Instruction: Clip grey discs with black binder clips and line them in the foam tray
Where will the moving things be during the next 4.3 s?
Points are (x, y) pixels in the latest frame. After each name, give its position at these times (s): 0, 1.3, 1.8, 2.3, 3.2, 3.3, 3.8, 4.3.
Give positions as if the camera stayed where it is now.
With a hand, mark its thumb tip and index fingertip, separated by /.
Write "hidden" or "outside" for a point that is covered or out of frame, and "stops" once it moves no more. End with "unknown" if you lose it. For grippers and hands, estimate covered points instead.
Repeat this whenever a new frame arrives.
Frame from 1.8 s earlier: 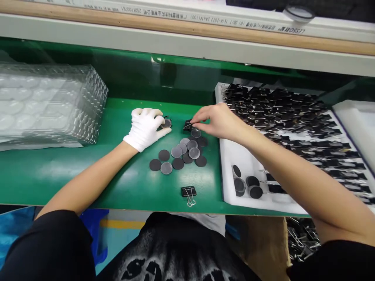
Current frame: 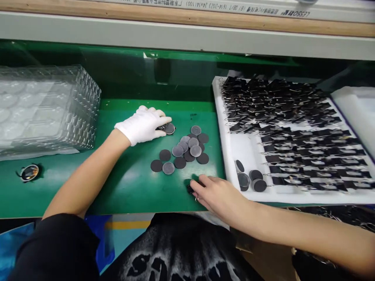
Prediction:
black binder clip: (162, 127) (167, 124) (169, 124) (170, 122) (239, 131) (236, 129) (239, 130) hidden
black binder clip: (191, 189) (183, 121) (184, 120) (189, 117) (254, 134) (251, 133) (252, 134) hidden
grey disc stack: (169, 129) (173, 122) (175, 122) (181, 117) (245, 133) (243, 131) (245, 132) hidden
left hand: (166, 135)/(171, 124) (172, 128)/(165, 121) (175, 127)/(168, 120) (176, 106)/(176, 129) (239, 136)/(227, 130) (238, 134)/(227, 128) (238, 134)/(230, 129) (251, 135)/(252, 115)
right hand: (198, 197)/(193, 193) (180, 89)/(179, 92) (181, 90)/(181, 91) (180, 99)/(182, 103) (272, 222)/(279, 219) (273, 223)/(280, 220) (271, 229)/(273, 225) (372, 265)/(373, 252)

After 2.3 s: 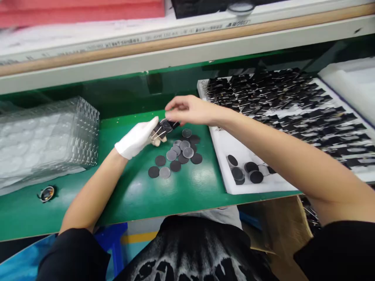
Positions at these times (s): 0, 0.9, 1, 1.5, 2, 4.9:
black binder clip: (158, 130) (226, 127) (223, 126) (226, 126) hidden hidden
black binder clip: (174, 123) (241, 128) (238, 126) (240, 127) hidden hidden
grey disc stack: (166, 125) (232, 127) (230, 126) (232, 127) hidden hidden
left hand: (160, 116)/(166, 136) (226, 132)/(215, 128) (224, 130)/(215, 126) (226, 130)/(217, 126) (236, 129)/(234, 110) outside
right hand: (160, 110)/(165, 112) (274, 212)/(277, 207) (277, 213)/(279, 209) (275, 220)/(274, 215) outside unknown

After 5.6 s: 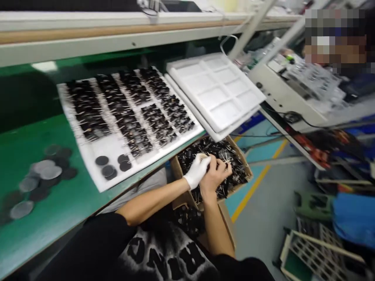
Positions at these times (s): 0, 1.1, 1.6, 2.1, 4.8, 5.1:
handful of black binder clips: (216, 164) (205, 154) outside outside (61, 159) (61, 159)
left hand: (210, 158)/(208, 158) (194, 150)/(189, 148) unknown

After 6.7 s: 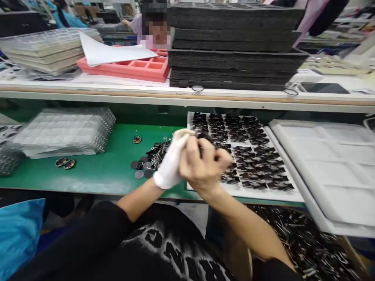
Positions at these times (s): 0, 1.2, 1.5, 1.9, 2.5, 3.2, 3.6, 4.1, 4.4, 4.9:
handful of black binder clips: (202, 142) (164, 158) (163, 163) stops
grey disc stack: hidden hidden hidden hidden (154, 138) (141, 138) (144, 136) (142, 138) (144, 135) (142, 148)
right hand: (185, 148)/(181, 143) (166, 163)/(172, 148) (188, 169)/(188, 159) (196, 175)/(196, 166) (156, 141)/(152, 137) (141, 141)/(139, 140) (141, 136)/(142, 138) (141, 136)/(143, 135) (141, 140)/(142, 136) (137, 148)/(141, 146)

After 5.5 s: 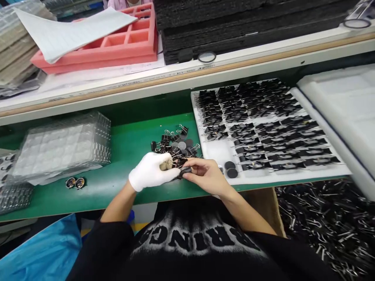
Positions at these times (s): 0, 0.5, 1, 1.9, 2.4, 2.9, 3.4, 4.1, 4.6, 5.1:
grey disc stack: (186, 171) (217, 159) (227, 156) (218, 173) (224, 180) (224, 148) (219, 139) hidden hidden hidden
black binder clip: (178, 166) (204, 162) (221, 166) hidden hidden (232, 148) (227, 139) hidden hidden hidden
black binder clip: hidden hidden hidden (200, 172) (213, 178) (216, 147) (213, 138) hidden hidden hidden
round metal watch case: hidden hidden (93, 182) (93, 182) (93, 182) (93, 182) (93, 182) (84, 186) (151, 173) (189, 177)
grey disc stack: hidden hidden hidden hidden hidden hidden hidden (221, 175) (183, 170) (192, 174)
left hand: (176, 169)/(165, 170) (196, 166)/(189, 171) (153, 139)/(146, 147) (193, 172)/(179, 177) (212, 180)/(197, 178) (220, 150)/(215, 145) (215, 146)/(208, 140) (92, 180)/(82, 189) (157, 173)/(149, 169) (196, 178)/(186, 167)
right hand: (180, 176)/(181, 168) (215, 161)/(212, 155) (226, 156)/(218, 155) (210, 178)/(207, 173) (218, 180)/(214, 179) (240, 160)/(247, 148) (217, 170)/(213, 163) (212, 171)/(211, 166) (183, 170)/(181, 162) (190, 175)/(190, 165)

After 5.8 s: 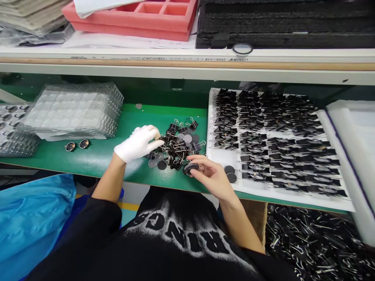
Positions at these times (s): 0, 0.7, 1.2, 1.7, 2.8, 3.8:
grey disc stack: (191, 168) (198, 146) (206, 146) (202, 153) (199, 156) (210, 152)
black binder clip: hidden (192, 133) (193, 139) (192, 160) hidden (223, 155)
black binder clip: hidden hidden hidden hidden (182, 144) (162, 120)
left hand: (162, 142)/(157, 142) (179, 139)/(175, 142) (179, 149)/(168, 156) (182, 163)/(167, 165) (185, 147)/(178, 145) (161, 123)/(154, 130)
right hand: (189, 170)/(188, 165) (199, 147)/(196, 142) (203, 147)/(202, 142) (199, 155)/(197, 150) (195, 157)/(189, 153) (203, 157)/(204, 147)

